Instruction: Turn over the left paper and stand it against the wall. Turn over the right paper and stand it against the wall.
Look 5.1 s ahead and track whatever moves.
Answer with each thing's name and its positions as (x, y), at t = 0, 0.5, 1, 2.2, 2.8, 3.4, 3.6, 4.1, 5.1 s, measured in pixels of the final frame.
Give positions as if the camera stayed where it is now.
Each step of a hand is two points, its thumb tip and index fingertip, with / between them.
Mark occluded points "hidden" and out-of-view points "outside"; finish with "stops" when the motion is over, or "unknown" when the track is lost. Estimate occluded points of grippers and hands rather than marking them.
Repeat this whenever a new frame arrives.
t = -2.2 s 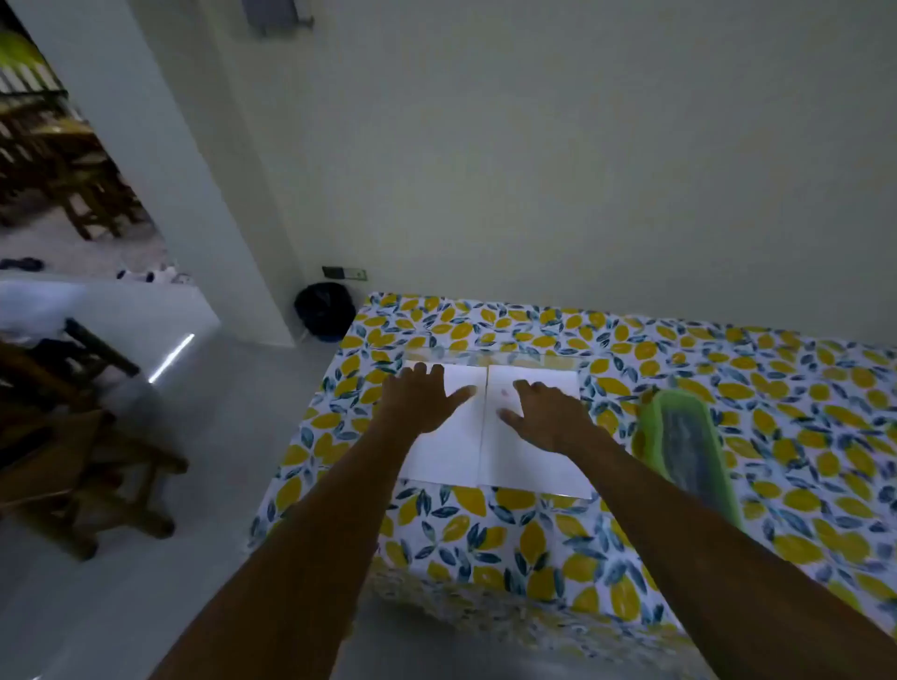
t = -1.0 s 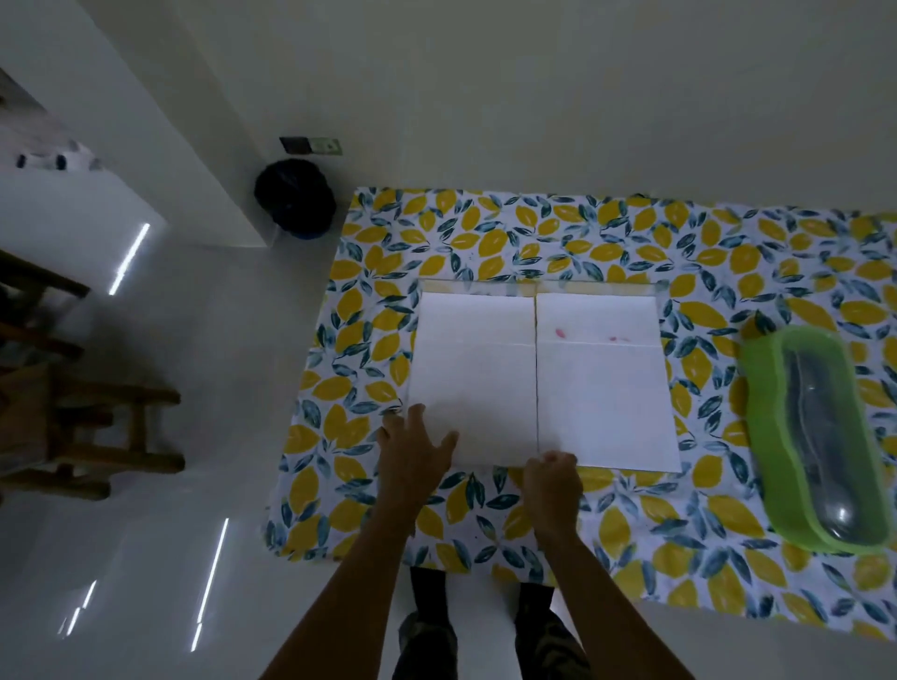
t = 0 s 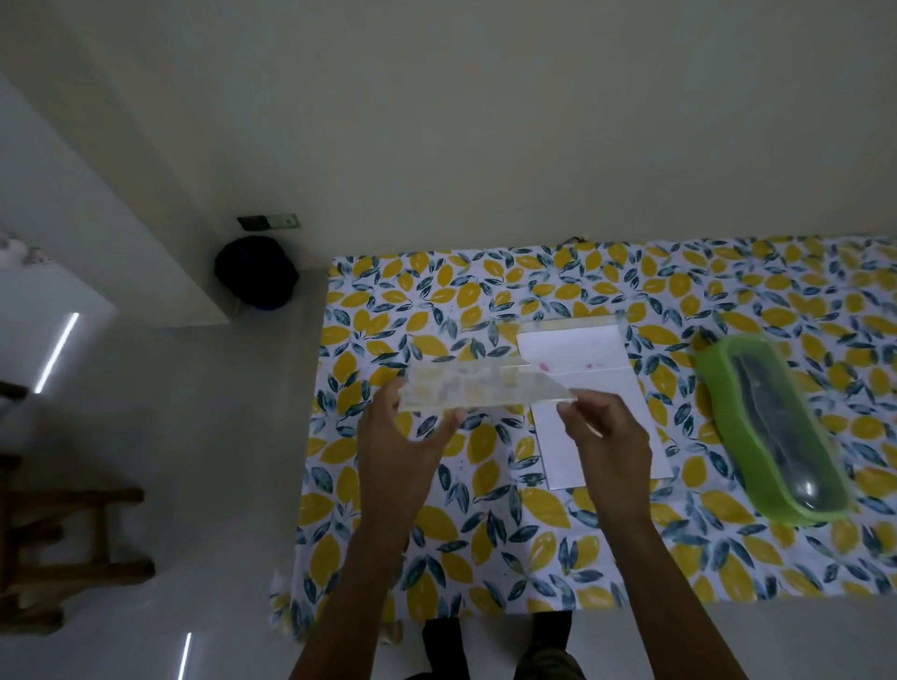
Thai food menu sheet in clear stand: (474, 384) (474, 339) (474, 319) (518, 305) (518, 305) (518, 305) (518, 305) (518, 305) (477, 314)
Chinese food menu sheet in clear stand: (589, 397) (589, 397) (589, 397) (585, 402) (663, 380) (652, 321) (634, 311) (634, 312) (641, 303)
left hand: (455, 409)/(407, 375) (420, 289)/(404, 281) (426, 276)/(402, 241) (582, 445)/(548, 431) (662, 383)/(608, 373) (624, 286)/(601, 304) (606, 261)/(578, 279) (607, 257)/(574, 275) (444, 310)/(403, 310)
right hand: (564, 408)/(570, 399) (556, 285)/(564, 291) (544, 262)/(546, 260) (655, 445)/(657, 436) (770, 387)/(765, 377) (753, 256)/(748, 278) (722, 239)/(718, 251) (717, 250)/(714, 260) (534, 321)/(554, 299)

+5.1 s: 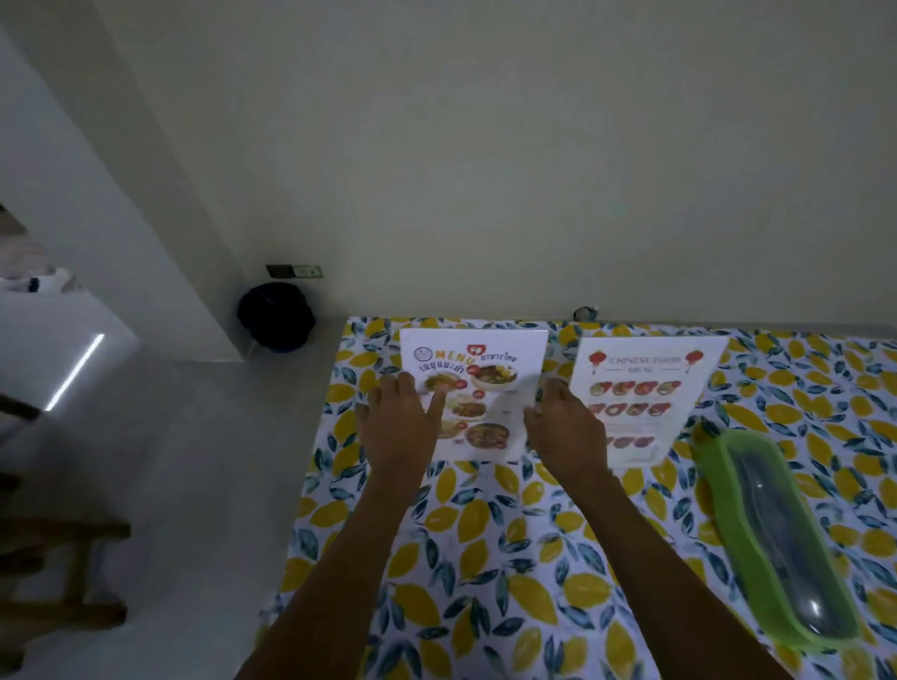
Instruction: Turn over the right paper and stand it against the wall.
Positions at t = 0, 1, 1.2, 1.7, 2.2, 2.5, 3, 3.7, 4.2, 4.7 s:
Thai food menu sheet in clear stand: (472, 395) (384, 277) (380, 276) (385, 281) stops
Chinese food menu sheet in clear stand: (638, 401) (638, 401) (638, 401) (638, 401) (638, 401) (638, 401) (638, 401) (638, 401) (638, 401) (659, 363)
left hand: (441, 389)/(403, 384) (329, 260)/(310, 266) (328, 259)/(310, 264) (337, 263)/(323, 269) (346, 270)/(325, 270) (347, 265)/(322, 262) (429, 265)/(394, 237) (638, 398)/(570, 358) (597, 401)/(547, 373) (625, 355)/(593, 334)
right hand: (529, 406)/(549, 385) (433, 265)/(453, 260) (427, 266)/(445, 262) (427, 272)/(443, 272) (431, 276)/(447, 273) (435, 276)/(453, 272) (464, 265)/(489, 247) (732, 397)/(748, 357) (696, 409)/(718, 382) (708, 371)/(722, 354)

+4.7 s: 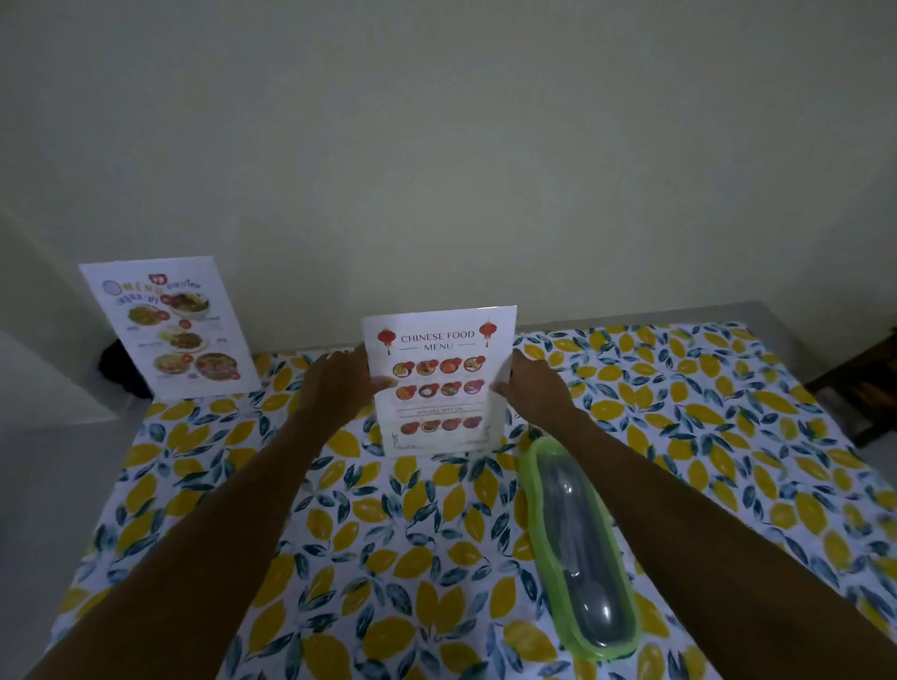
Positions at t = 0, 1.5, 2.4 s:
Chinese food menu sheet in clear stand: (440, 383) (764, 299) (764, 290)
left hand: (395, 380)/(369, 361) (739, 296)/(705, 284) (725, 301)/(690, 277)
right hand: (490, 384)/(510, 363) (796, 304)/(810, 298) (801, 312)/(826, 287)

